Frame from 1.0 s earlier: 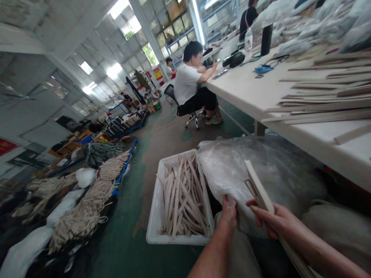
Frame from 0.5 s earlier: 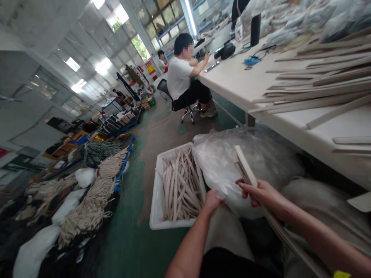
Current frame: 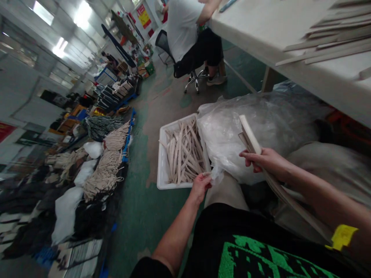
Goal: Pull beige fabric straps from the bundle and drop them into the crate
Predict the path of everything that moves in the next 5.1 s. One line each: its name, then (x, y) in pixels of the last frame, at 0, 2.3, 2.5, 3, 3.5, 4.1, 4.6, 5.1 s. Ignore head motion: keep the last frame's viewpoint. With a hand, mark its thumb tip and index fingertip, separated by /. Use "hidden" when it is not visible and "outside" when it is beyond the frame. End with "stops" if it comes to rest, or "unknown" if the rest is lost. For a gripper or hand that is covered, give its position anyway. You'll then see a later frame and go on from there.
bundle of beige fabric straps: hidden (248, 181) (249, 178) (252, 175) (248, 178) (246, 182) (243, 186) (235, 193)
translucent plastic sleeve: (216, 175) (211, 184) (202, 186) (167, 173) (181, 173) (202, 174) (206, 174) (201, 173)
left hand: (214, 179)/(211, 176) (211, 196)/(205, 199) (195, 201)/(192, 202) (129, 177)/(129, 176) unknown

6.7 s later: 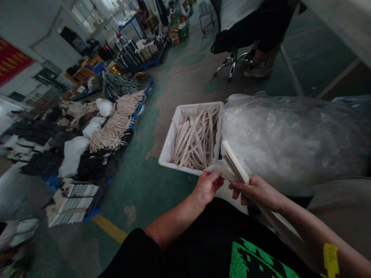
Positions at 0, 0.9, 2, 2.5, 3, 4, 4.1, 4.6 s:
bundle of beige fabric straps: (253, 193) (259, 198) (264, 197) (262, 207) (279, 205) (297, 203) (299, 203) (278, 218)
translucent plastic sleeve: (216, 168) (171, 158) (187, 162) (188, 164) (186, 184) (264, 209) (267, 211) (221, 184)
single beige fabric strap: hidden (203, 164) (215, 173) (213, 186) (215, 210) (260, 187) (261, 189) (240, 202)
left hand: (222, 171)/(220, 172) (208, 167)/(206, 166) (206, 165)/(215, 168) (196, 163)/(200, 168) (203, 197)/(210, 199) (271, 207)/(269, 209) (263, 202)/(265, 204) (229, 187)/(228, 189)
right hand: (229, 183)/(234, 197) (229, 184)/(233, 200) (239, 191)/(241, 207) (240, 204)/(247, 220) (247, 202)/(251, 211) (265, 200)/(275, 213) (266, 200)/(276, 213) (253, 218)/(259, 227)

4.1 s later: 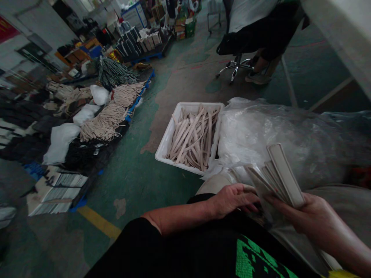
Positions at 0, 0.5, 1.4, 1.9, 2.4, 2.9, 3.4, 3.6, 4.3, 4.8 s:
bundle of beige fabric straps: (293, 201) (270, 214) (259, 204) (256, 202) (256, 201) (251, 197) (266, 202) (287, 192) (249, 198) (253, 206)
translucent plastic sleeve: (263, 207) (221, 180) (219, 178) (224, 184) (217, 172) (216, 173) (207, 162) (213, 167) (214, 173) (217, 181)
single beige fabric strap: (259, 187) (238, 198) (233, 190) (230, 187) (229, 186) (228, 186) (222, 174) (230, 178) (221, 180) (224, 190)
left hand: (261, 198)/(261, 201) (229, 183)/(226, 186) (226, 182)/(221, 185) (235, 190)/(231, 193) (227, 180)/(223, 184) (228, 179)/(226, 182) (198, 149)/(196, 153) (202, 152)/(201, 156) (224, 181)/(224, 183) (217, 180)/(217, 184)
right hand: (264, 197)/(270, 209) (248, 213)/(252, 222) (237, 201)/(241, 207) (236, 202)/(239, 208) (235, 198)/(240, 206) (232, 198)/(234, 199) (248, 201)/(253, 209) (264, 186)/(266, 189) (228, 193)/(231, 200) (234, 203)/(235, 209)

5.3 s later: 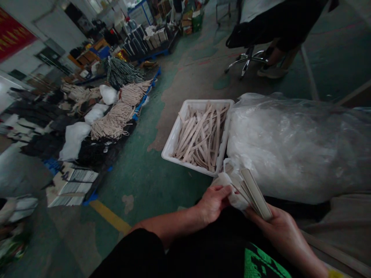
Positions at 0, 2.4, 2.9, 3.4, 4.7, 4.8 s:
bundle of beige fabric straps: (264, 212) hidden (257, 184) hidden (311, 184) (306, 182)
translucent plastic sleeve: (232, 193) (230, 169) (232, 173) (233, 177) (194, 121) (194, 121)
single beige fabric strap: (237, 196) (222, 167) (219, 166) (217, 169) (184, 119) (182, 117)
left hand: (230, 185)/(232, 188) (236, 172)/(234, 175) (246, 179)/(242, 183) (247, 183)/(242, 188) (192, 115)/(190, 122) (188, 111)/(187, 118)

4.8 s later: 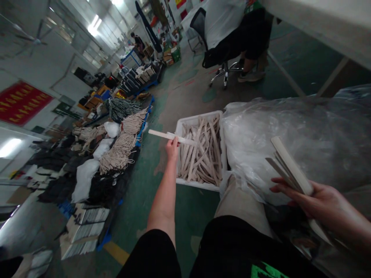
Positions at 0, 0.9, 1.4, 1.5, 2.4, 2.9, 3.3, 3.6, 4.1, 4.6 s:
bundle of beige fabric straps: (303, 187) (288, 163) (312, 161) (325, 157) (337, 182) (320, 183) (311, 186) (305, 186) (278, 191) (278, 189)
translucent plastic sleeve: (185, 141) hidden hidden hidden (195, 153) hidden hidden hidden hidden hidden
single beige fabric strap: (176, 138) (255, 158) (254, 179) (256, 176) (194, 158) hidden hidden hidden hidden hidden
translucent plastic sleeve: hidden hidden hidden hidden hidden hidden (164, 135) (139, 152) (209, 189) (235, 176)
left hand: (177, 134)/(178, 140) (247, 196)/(244, 196) (244, 214)/(232, 210) (241, 215)/(228, 210) (189, 161)/(190, 157) unknown
right hand: (277, 185)/(272, 183) (248, 169)/(264, 179) (270, 159)/(282, 166) (279, 155)/(292, 162) (299, 172)/(298, 170) (285, 173)/(285, 173) (279, 178)/(277, 178) (276, 180)/(274, 182) (252, 192)/(250, 188) (257, 192)/(262, 195)

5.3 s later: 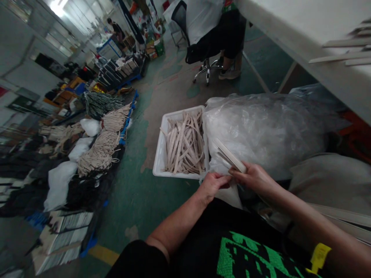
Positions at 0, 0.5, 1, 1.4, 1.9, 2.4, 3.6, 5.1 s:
bundle of beige fabric straps: (242, 168) (244, 179) (240, 182) (241, 180) (243, 182) (232, 187) (244, 180) (253, 181)
translucent plastic sleeve: (198, 165) (189, 167) (200, 161) (200, 166) (190, 182) (194, 175) (191, 167) (201, 163)
right hand: (228, 171)/(231, 173) (236, 175)/(232, 189) (229, 180)/(239, 202) (229, 174)/(232, 194) (228, 186)/(240, 197) (219, 192)/(233, 200) (229, 180)/(242, 191) (234, 185)/(248, 194)

